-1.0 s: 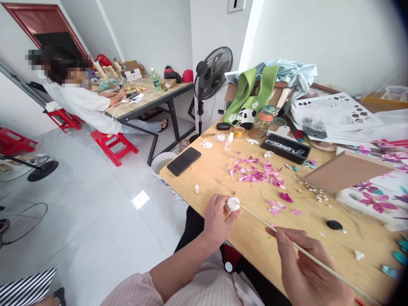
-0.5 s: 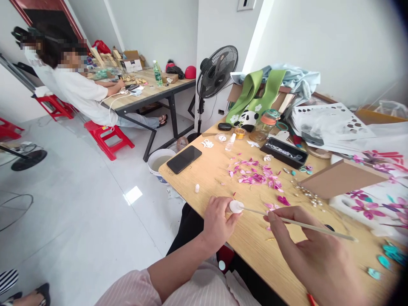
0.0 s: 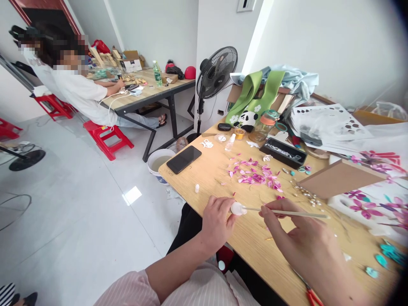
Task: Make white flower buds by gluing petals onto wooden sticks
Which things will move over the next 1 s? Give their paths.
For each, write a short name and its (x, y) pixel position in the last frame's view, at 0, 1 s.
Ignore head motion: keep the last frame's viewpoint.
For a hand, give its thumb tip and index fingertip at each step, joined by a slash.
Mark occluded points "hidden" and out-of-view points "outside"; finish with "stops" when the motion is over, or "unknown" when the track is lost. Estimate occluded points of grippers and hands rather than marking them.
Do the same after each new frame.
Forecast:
long thin wooden stick: (286, 212) (306, 215)
right hand: (263, 210)/(265, 217) (280, 211)/(282, 216)

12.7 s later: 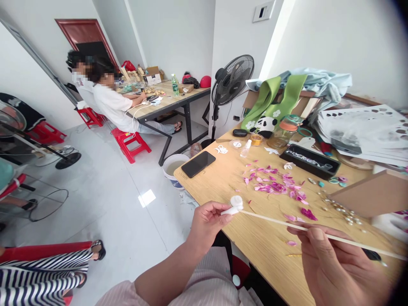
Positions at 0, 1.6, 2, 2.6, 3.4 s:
long thin wooden stick: (319, 235) (313, 217) (302, 207) (289, 195) (289, 192)
white petal bud: (230, 211) (233, 212) (241, 219) (250, 221) (251, 221)
left hand: (234, 216)/(230, 210) (232, 215)/(231, 211) (240, 221)/(242, 217) (247, 221)/(250, 221) (248, 221)/(251, 220)
right hand: (307, 229)/(305, 229) (294, 209)/(295, 211) unknown

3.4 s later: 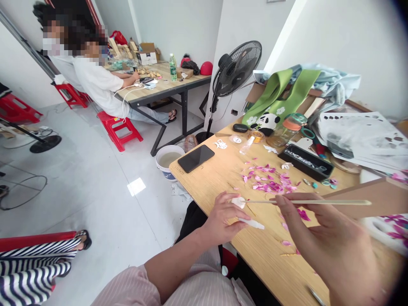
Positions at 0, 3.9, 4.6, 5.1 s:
long thin wooden stick: (308, 201) (343, 254) stops
white petal bud: (252, 224) (244, 219) stops
left hand: (249, 224)/(253, 222) (243, 224)/(242, 217) stops
right hand: (282, 201)/(283, 204) (329, 246)/(322, 244) (332, 250)/(323, 247) (331, 248)/(327, 246)

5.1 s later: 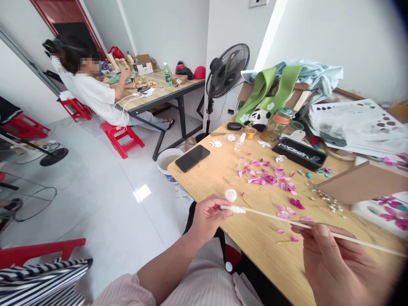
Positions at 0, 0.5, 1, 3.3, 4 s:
long thin wooden stick: (322, 232) (323, 231) (323, 232) (296, 200) (303, 199)
white petal bud: (234, 209) (234, 209) (234, 207) (238, 215) (243, 213)
left hand: (234, 213)/(233, 206) (234, 213)/(233, 206) (232, 208)/(233, 205) (233, 206)/(229, 185) (239, 203)/(236, 186)
right hand: (311, 227)/(309, 227) (310, 226)/(309, 226) (307, 226)/(307, 226) (271, 194)/(272, 196) (275, 195)/(276, 199)

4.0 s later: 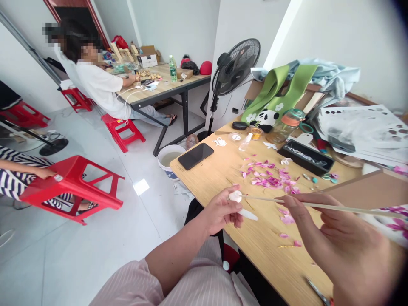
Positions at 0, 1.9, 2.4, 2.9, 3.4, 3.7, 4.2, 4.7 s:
long thin wooden stick: (319, 207) hidden hidden (337, 235) (336, 230) stops
white petal bud: (248, 215) (246, 211) (245, 210) (244, 208) (242, 208) stops
left hand: (244, 205)/(241, 187) (241, 209)/(241, 206) (243, 210)/(242, 206) (242, 209)/(240, 207) (238, 205)/(238, 208) (235, 204)/(237, 210) (237, 207)/(239, 205) (241, 209)/(243, 205)

